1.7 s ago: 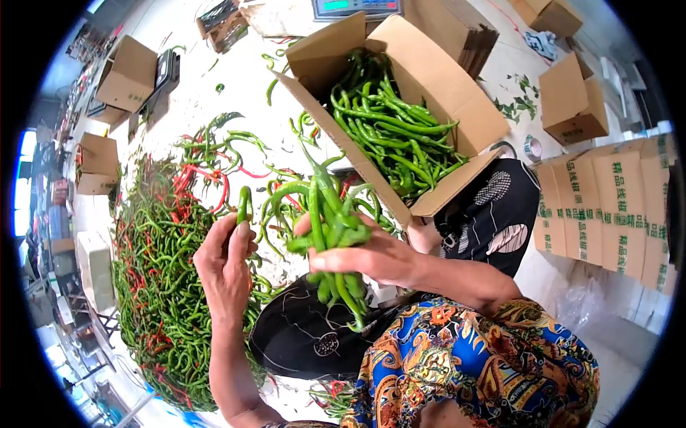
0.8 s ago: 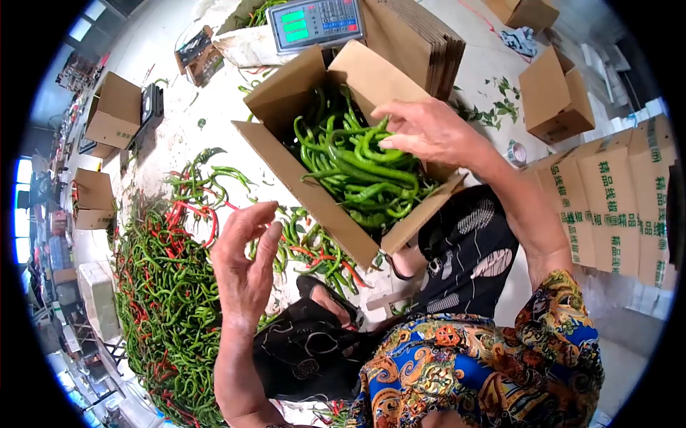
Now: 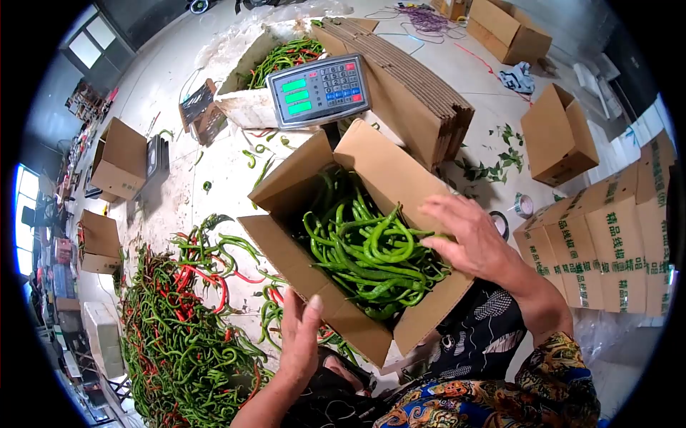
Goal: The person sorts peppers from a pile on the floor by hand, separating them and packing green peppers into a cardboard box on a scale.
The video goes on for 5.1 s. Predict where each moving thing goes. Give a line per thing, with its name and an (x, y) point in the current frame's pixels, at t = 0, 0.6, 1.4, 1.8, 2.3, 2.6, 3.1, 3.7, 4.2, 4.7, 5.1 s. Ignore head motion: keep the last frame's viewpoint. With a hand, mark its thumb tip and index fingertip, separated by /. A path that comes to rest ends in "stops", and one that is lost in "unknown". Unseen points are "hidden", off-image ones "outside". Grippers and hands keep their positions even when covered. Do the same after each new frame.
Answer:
bunch of curly green and red peppers: (281, 312) (281, 312) (281, 312) (286, 312) (300, 308) (308, 303) (297, 298) (294, 284) (266, 325) (154, 85) (282, 54)
left hand: (315, 297)/(308, 279) (311, 351)/(309, 346) (287, 327)/(268, 318) (270, 317)/(266, 313) (299, 308)/(286, 298) (332, 312)/(302, 296) (311, 306)/(298, 295) (302, 293)/(295, 285) (266, 326)/(259, 315) (127, 92)/(122, 95) (225, 228)/(226, 231)
right hand: (430, 242)/(428, 208) (429, 418)/(412, 415) (361, 335)/(380, 316) (350, 332)/(361, 314) (337, 324)/(339, 309) (329, 325)/(330, 310) (323, 328)/(320, 311) (307, 321)/(310, 299) (283, 348)/(275, 326) (337, 366)/(334, 357) (342, 352)/(339, 344)

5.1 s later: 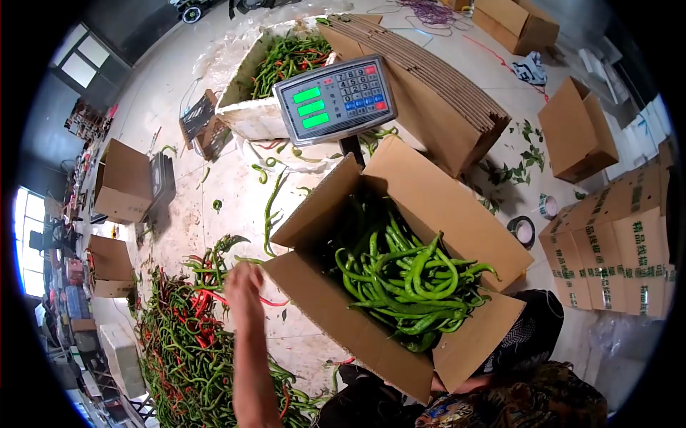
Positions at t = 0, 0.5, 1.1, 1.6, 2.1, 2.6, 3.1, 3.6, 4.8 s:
tangled handful of green peppers: hidden hidden hidden hidden (244, 426) (235, 418) (215, 407) (234, 390) (260, 381)
small red-brown pepper: (347, 358) (347, 358) (347, 358) (347, 358) (347, 358) (347, 358) (347, 358) (347, 358) (378, 362)
left hand: (244, 266)/(246, 268) (360, 357)/(357, 352) (344, 402)/(340, 397) (311, 395)/(307, 392) outside (239, 420)/(226, 427) (227, 411)/(223, 414) (230, 406)/(204, 403) (254, 390)/(244, 376)
right hand: (377, 378)/(373, 369) (379, 371)/(375, 363) (381, 382)/(379, 376) (395, 369)/(396, 363) (398, 368)/(400, 364) (393, 372)/(393, 368) (399, 363)/(400, 360) (385, 373)/(386, 370) (388, 362)/(385, 361)

